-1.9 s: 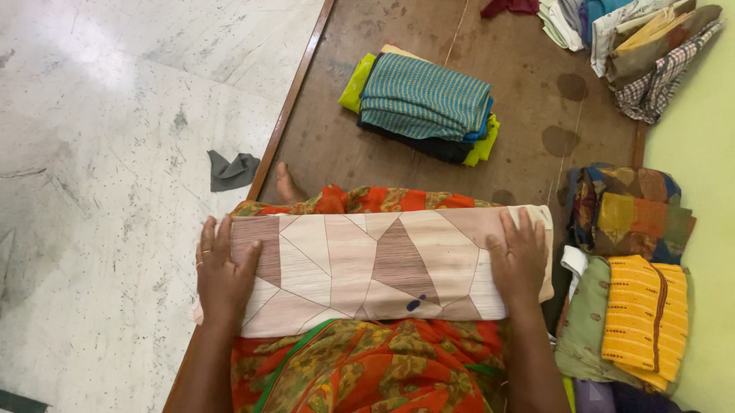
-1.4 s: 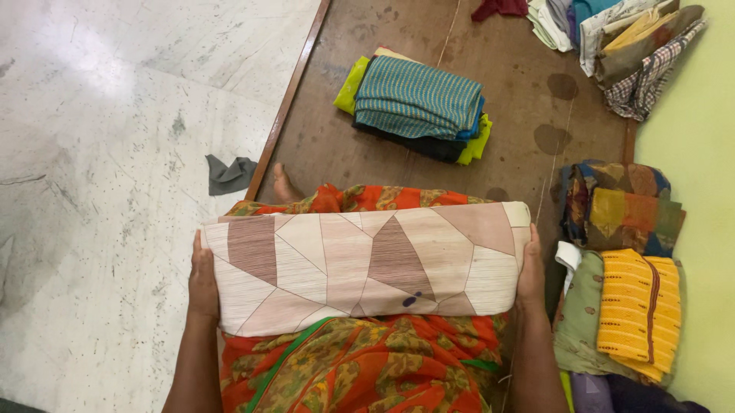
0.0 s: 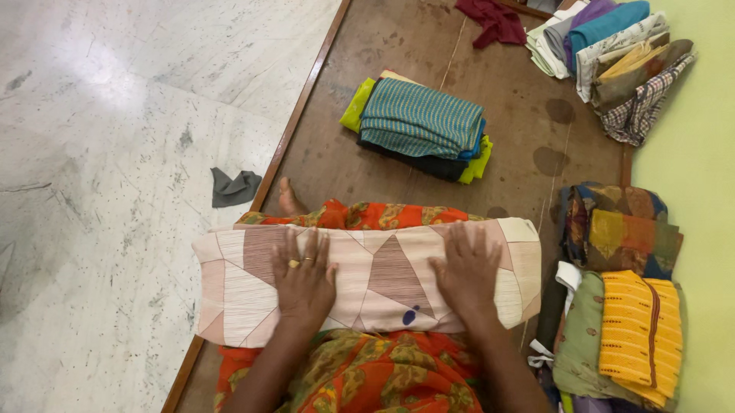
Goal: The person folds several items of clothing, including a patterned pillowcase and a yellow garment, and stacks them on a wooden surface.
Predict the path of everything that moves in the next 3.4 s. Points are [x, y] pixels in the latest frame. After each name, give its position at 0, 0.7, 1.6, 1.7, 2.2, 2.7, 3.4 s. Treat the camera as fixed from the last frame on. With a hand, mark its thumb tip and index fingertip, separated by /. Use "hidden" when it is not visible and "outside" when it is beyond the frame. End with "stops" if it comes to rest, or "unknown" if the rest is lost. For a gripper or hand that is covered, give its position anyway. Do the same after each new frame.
left hand: [337, 265]/[327, 229] [258, 242]/[234, 219] [224, 273]/[191, 247] [289, 267]/[258, 232] [292, 268]/[266, 239] [251, 256]/[233, 231] [215, 284]/[229, 265]
right hand: [432, 257]/[451, 228] [515, 237]/[521, 223] [484, 267]/[520, 232] [427, 272]/[453, 227] [439, 271]/[461, 240] [503, 256]/[521, 233] [539, 276]/[519, 273]

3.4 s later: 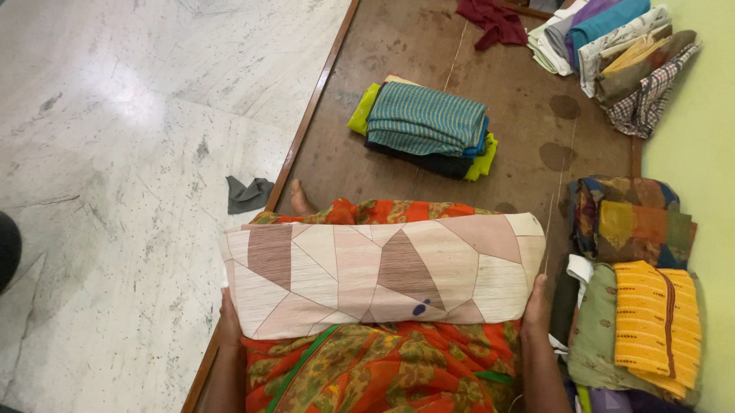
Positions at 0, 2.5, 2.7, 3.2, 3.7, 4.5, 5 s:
pink and cream geometric-patterned pillowcase: [384, 273] [421, 89] [425, 176] [369, 267] [364, 271] [346, 276] [384, 268]
left hand: [226, 286]/[240, 268] outside [175, 77]/[234, 61] [201, 242]/[225, 235] [197, 253]/[209, 246] [171, 255]/[179, 252] [218, 239]/[206, 219]
right hand: [544, 275]/[525, 274] outside [640, 243]/[663, 226] [458, 311]/[452, 265] [401, 281]/[411, 239] [550, 278]/[523, 277] [568, 284]/[558, 272]

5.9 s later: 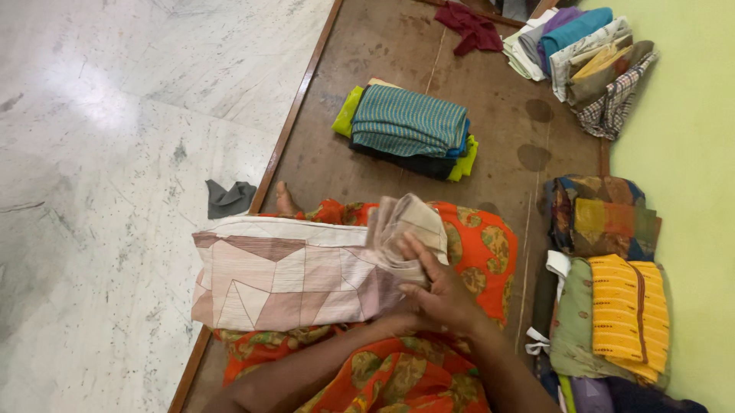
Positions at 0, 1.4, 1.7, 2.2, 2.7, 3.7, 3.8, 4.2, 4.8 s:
pink and cream geometric-patterned pillowcase: [322, 270] [324, 279] [331, 275] [353, 274] [411, 273] [365, 275] [362, 276] [381, 279] [450, 263]
left hand: [434, 287]/[445, 267] [453, 242]/[441, 227] [453, 224]/[440, 225] [495, 206]/[480, 201] [515, 321]/[504, 271] [413, 257]/[445, 264] [414, 256]/[447, 264] [436, 276]/[463, 285] [414, 257]/[422, 253]
right hand: [411, 281]/[417, 232] [430, 296]/[443, 250] [441, 291]/[462, 244] [483, 274]/[481, 258] [543, 276]/[547, 251] [460, 285]/[474, 244] [470, 278]/[482, 245] [451, 285]/[453, 264] [533, 268]/[530, 252]

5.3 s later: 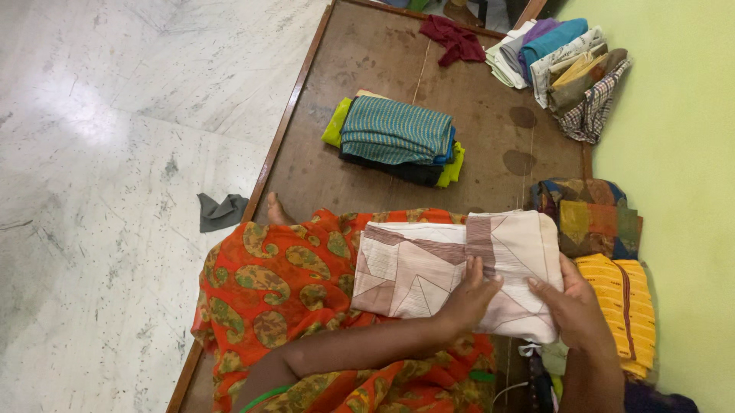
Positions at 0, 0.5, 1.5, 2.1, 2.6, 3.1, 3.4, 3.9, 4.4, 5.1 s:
pink and cream geometric-patterned pillowcase: [462, 275] [415, 266] [457, 273] [450, 275] [432, 279] [495, 248] [471, 249] [468, 257] [474, 258] [472, 264]
left hand: [500, 276]/[477, 257] [427, 264]/[440, 260] [401, 257]/[405, 252] [418, 263]/[413, 260] [406, 267]/[392, 261] [454, 248]/[439, 209] [450, 246]/[433, 225] [435, 265]/[423, 253] [439, 298]/[436, 292] [444, 220]/[432, 220]
right hand: [530, 279]/[538, 249] [473, 278]/[481, 246] [491, 282]/[491, 262] [471, 296]/[486, 263] [451, 296]/[472, 264] [530, 266]/[538, 234] [504, 263]/[522, 236] [466, 293]/[477, 267] [544, 278]/[544, 265] [486, 273]/[493, 276]

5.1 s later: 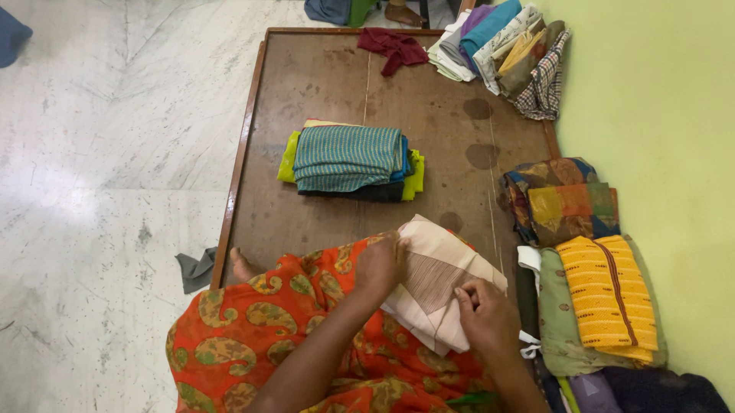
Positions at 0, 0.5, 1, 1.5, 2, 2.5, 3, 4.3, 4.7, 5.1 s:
pink and cream geometric-patterned pillowcase: [442, 282] [442, 286] [443, 283] [437, 285] [438, 289] [431, 286] [430, 293] [456, 307] [469, 254] [447, 287]
left hand: [407, 241]/[396, 243] [404, 268]/[384, 262] [389, 257]/[385, 260] [389, 275]/[380, 277] [385, 274]/[379, 274] [442, 267]/[441, 234] [438, 269]/[431, 241] [421, 292]/[414, 247] [415, 287]/[418, 274] [384, 300]/[406, 296]
right hand: [456, 291]/[465, 291] [469, 321]/[487, 342] [475, 312]/[487, 334] [456, 333]/[456, 327] [466, 333]/[471, 343] [453, 277]/[473, 239] [445, 290]/[475, 259] [499, 313]/[499, 275] [513, 321]/[510, 306] [484, 348]/[483, 330]

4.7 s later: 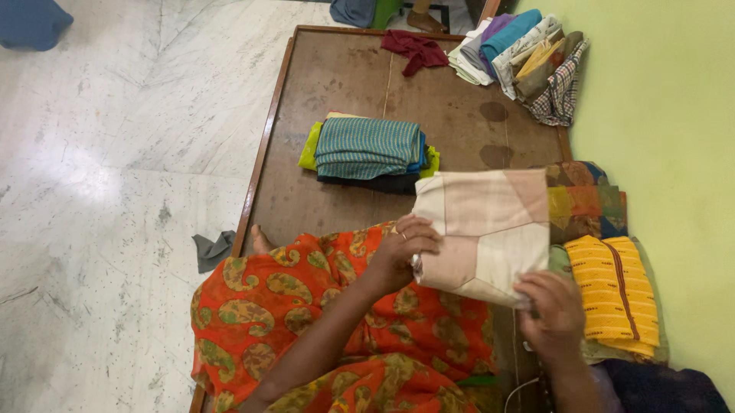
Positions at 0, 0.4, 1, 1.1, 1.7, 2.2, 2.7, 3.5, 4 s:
pink and cream geometric-patterned pillowcase: [482, 235] [458, 269] [454, 266] [453, 269] [451, 259] [448, 270] [448, 270] [452, 259] [447, 265]
left hand: [429, 264]/[433, 251] [397, 279]/[418, 276] [461, 285]/[459, 245] [462, 286]/[459, 243] [446, 246]/[434, 216] [427, 243]/[413, 217] [400, 262]/[382, 239] [455, 264]/[452, 234] [448, 237]/[431, 219]
right hand: [521, 301]/[520, 285] [491, 327]/[491, 310] [434, 263]/[441, 231] [436, 260]/[445, 229] [467, 234]/[472, 217] [486, 248]/[488, 233] [497, 283]/[506, 266] [447, 260]/[462, 232] [459, 237]/[472, 219]

